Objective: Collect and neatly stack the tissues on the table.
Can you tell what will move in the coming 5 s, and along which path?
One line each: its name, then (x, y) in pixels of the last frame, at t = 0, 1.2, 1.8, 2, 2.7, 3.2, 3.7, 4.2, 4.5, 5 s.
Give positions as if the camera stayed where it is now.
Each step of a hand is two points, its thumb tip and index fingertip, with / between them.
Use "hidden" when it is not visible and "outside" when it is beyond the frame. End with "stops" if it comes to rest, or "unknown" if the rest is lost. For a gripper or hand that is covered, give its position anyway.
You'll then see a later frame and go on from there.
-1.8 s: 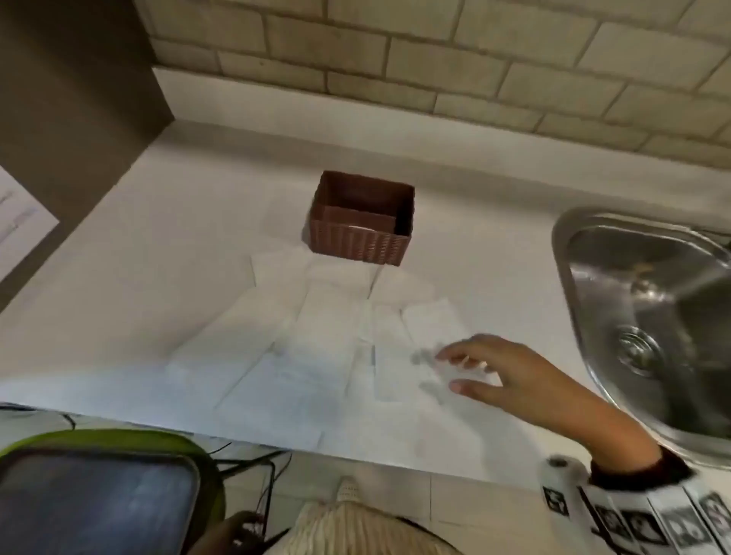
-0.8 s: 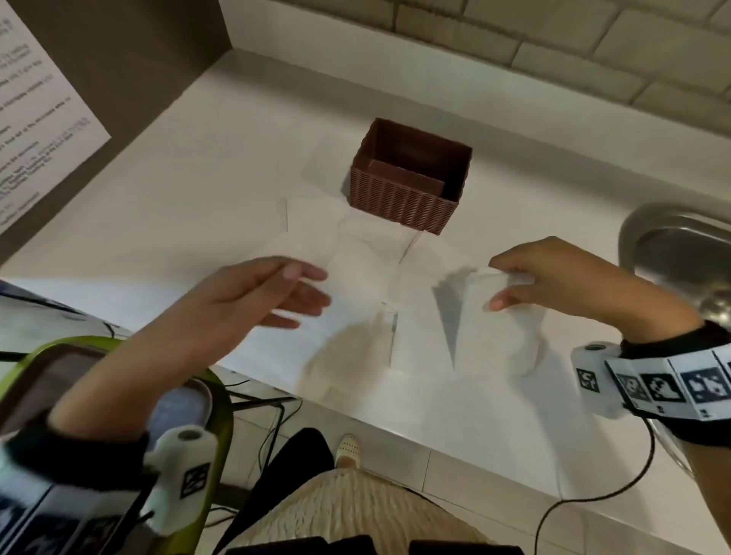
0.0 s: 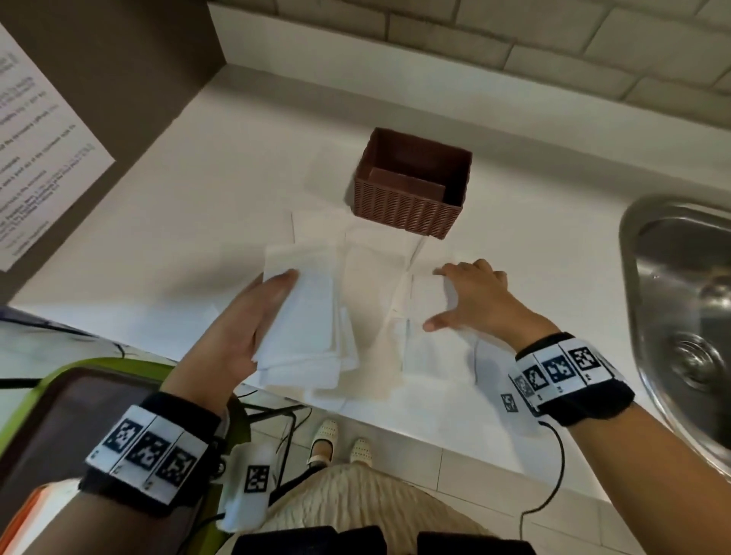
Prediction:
stack of white tissues: (302, 311) (234, 309) (224, 318) (226, 321) (226, 332) (221, 338) (280, 301) (279, 305) (168, 309) (170, 309)
folded white tissues: (439, 328) (365, 297) (379, 279) (499, 317) (398, 377) (382, 370) (356, 327) hidden hidden hidden
left hand: (296, 271)/(311, 272) (231, 274)/(243, 270) (219, 283)/(229, 280) (223, 285)/(236, 284) (215, 302)/(229, 301) (205, 308)/(220, 303) (271, 270)/(279, 258) (279, 259)/(286, 252) (156, 272)/(165, 268) (161, 281)/(178, 282)
right hand: (422, 325)/(435, 272) (375, 248)/(387, 232) (377, 268)/(381, 249) (487, 291)/(488, 293) (369, 365)/(353, 345) (381, 380)/(334, 344) (341, 323)/(321, 270) (268, 266)/(288, 235) (284, 267)/(338, 258) (311, 270)/(320, 264)

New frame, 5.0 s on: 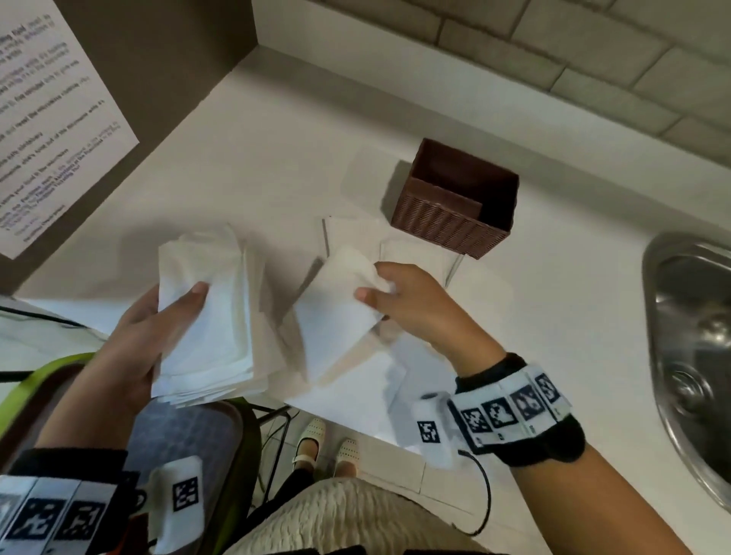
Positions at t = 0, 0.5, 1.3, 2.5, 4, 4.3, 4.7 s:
stack of white tissues: (211, 318) (253, 317) (232, 319) (155, 341) (236, 324) (240, 326) (249, 319)
folded white tissues: (337, 309) (476, 306) (472, 310) (384, 355) (431, 287) (422, 288) (411, 292)
left hand: (200, 286)/(216, 287) (246, 282)/(259, 284) (223, 286)/(233, 283) (137, 312)/(158, 319) (222, 289)/(236, 296) (231, 290)/(244, 289) (242, 284)/(253, 285)
right hand: (362, 287)/(365, 279) (487, 285)/(504, 291) (468, 299)/(483, 278) (353, 331)/(340, 332) (424, 268)/(409, 232) (418, 265)/(405, 230) (404, 288)/(416, 247)

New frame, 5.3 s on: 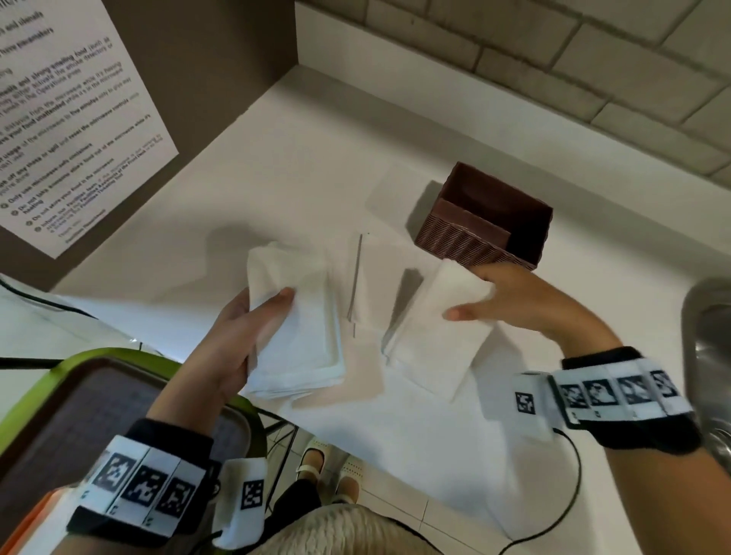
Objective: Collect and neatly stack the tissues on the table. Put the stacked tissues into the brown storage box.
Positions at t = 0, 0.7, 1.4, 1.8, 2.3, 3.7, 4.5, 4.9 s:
stack of white tissues: (295, 323) (347, 331) (282, 316) (282, 310) (325, 303) (430, 282) (451, 283) (437, 311)
folded white tissues: (383, 280) (384, 292) (386, 300) (381, 293) (410, 298) hidden hidden hidden
left hand: (288, 288)/(297, 281) (334, 264)/(361, 268) (282, 277)/(288, 280) (280, 271)/(288, 274) (303, 259)/(318, 262) (421, 307)/(401, 253) (423, 298)/(406, 272) (404, 280)/(388, 242)
right hand: (443, 316)/(446, 287) (340, 283)/(348, 257) (357, 289)/(386, 249) (371, 279)/(411, 219) (414, 243)/(394, 223) (440, 287)/(444, 259) (477, 277)/(475, 275) (503, 268)/(510, 266)

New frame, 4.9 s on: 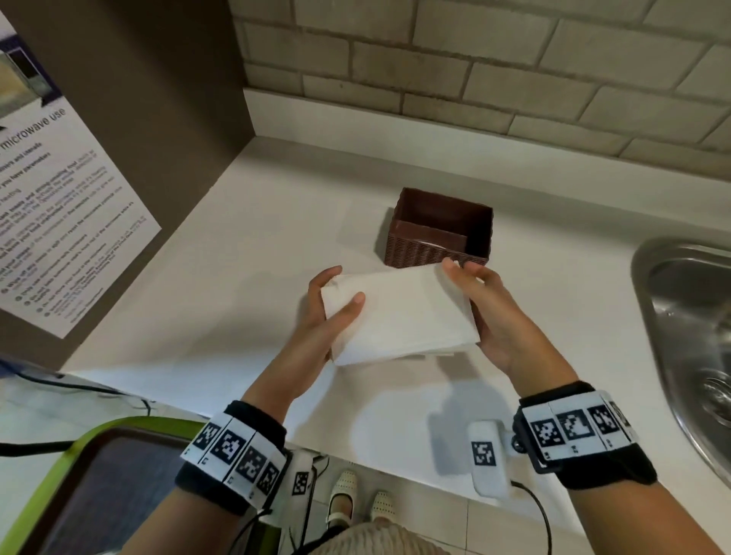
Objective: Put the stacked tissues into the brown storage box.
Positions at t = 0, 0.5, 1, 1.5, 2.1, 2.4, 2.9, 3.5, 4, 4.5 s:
stack of white tissues: (400, 312) (410, 317) (412, 317) (411, 319) (402, 326) (395, 339) (402, 289) (413, 330) (407, 303) (397, 270)
left hand: (362, 289)/(346, 263) (346, 288)/(366, 299) (355, 303)/(360, 298) (355, 289)/(352, 295) (394, 354)/(361, 282) (382, 361)/(373, 308) (344, 260)/(366, 265) (410, 290)/(366, 265) (387, 250)/(377, 243) (380, 238)/(348, 242)
right hand: (444, 263)/(457, 263) (445, 280)/(473, 265) (461, 284)/(478, 268) (435, 292)/(478, 268) (424, 355)/(431, 307) (416, 367)/(418, 308) (430, 310)/(430, 298) (424, 277)/(423, 279) (423, 280)/(420, 278) (429, 274)/(450, 264)

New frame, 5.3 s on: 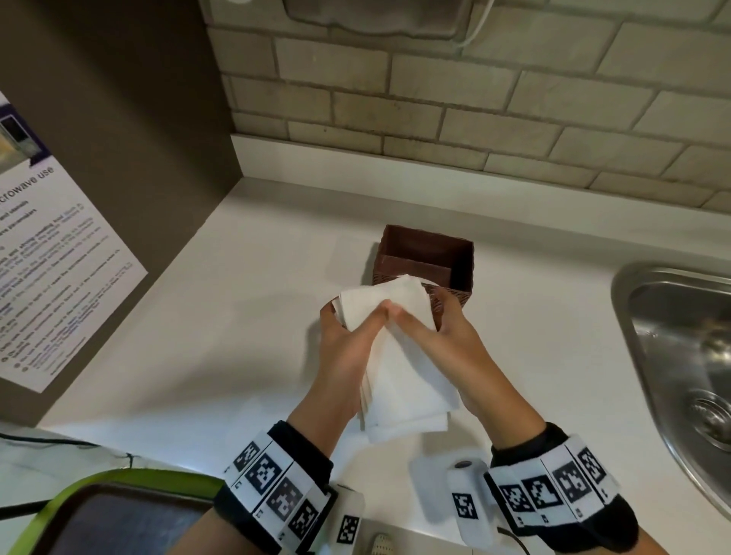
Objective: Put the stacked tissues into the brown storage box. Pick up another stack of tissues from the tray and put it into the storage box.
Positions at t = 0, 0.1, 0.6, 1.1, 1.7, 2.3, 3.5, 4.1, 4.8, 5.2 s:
stack of white tissues: (396, 357) (397, 354) (409, 348) (415, 303) (429, 256) (419, 270) (422, 268) (434, 264) stops
left hand: (393, 299)/(362, 295) (386, 299)/(359, 296) (380, 283)/(364, 269) (382, 261)/(374, 257) (408, 241)/(415, 229) (416, 242)/(410, 238) (408, 253)/(409, 250) (399, 237)/(407, 230) (178, 522)/(194, 490) outside
right hand: (402, 293)/(419, 283) (412, 295)/(414, 300) (413, 346)/(401, 322) (446, 282)/(455, 269) (457, 249)/(446, 228) (444, 265)/(441, 247) (435, 267)/(434, 280) (435, 297)/(443, 291) (311, 430)/(293, 384) outside

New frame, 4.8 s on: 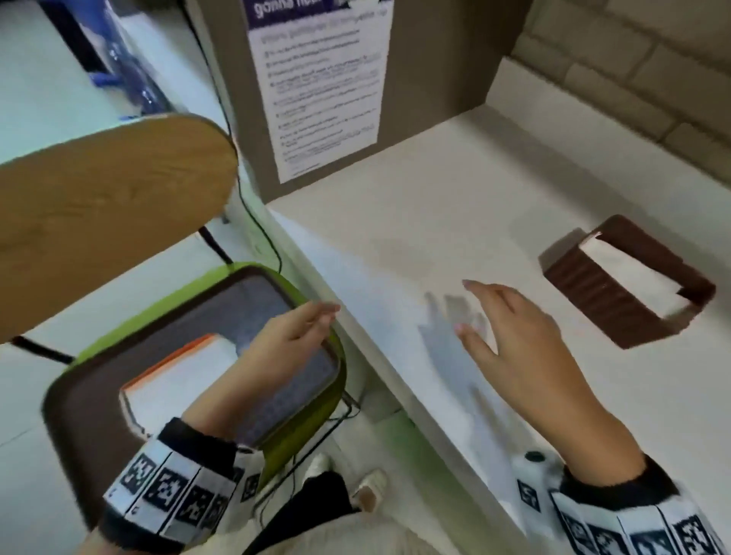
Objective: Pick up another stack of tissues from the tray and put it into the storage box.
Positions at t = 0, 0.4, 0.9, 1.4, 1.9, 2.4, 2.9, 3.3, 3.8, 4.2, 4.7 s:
thick stack of white tissues: (177, 383) (177, 383) (193, 379) (195, 387) (198, 388) (178, 386) (200, 315) (349, 227) (585, 222) (656, 247) (656, 238)
left hand: (329, 317)/(342, 307) (172, 397)/(179, 375) (205, 382)/(183, 361) (205, 389)/(193, 359) (195, 405)/(204, 364) (180, 402)/(190, 349) (154, 309)/(163, 287) (278, 207)/(310, 220) (627, 222)/(530, 190) (689, 239)/(646, 214) (685, 236)/(647, 215)
right hand: (461, 325)/(463, 283) (209, 393)/(208, 368) (207, 378)/(215, 370) (215, 376)/(229, 347) (202, 395)/(224, 342) (163, 409)/(188, 353) (217, 302)/(238, 277) (387, 244)/(388, 225) (662, 253)/(609, 229) (728, 278)/(682, 251) (724, 271)/(690, 242)

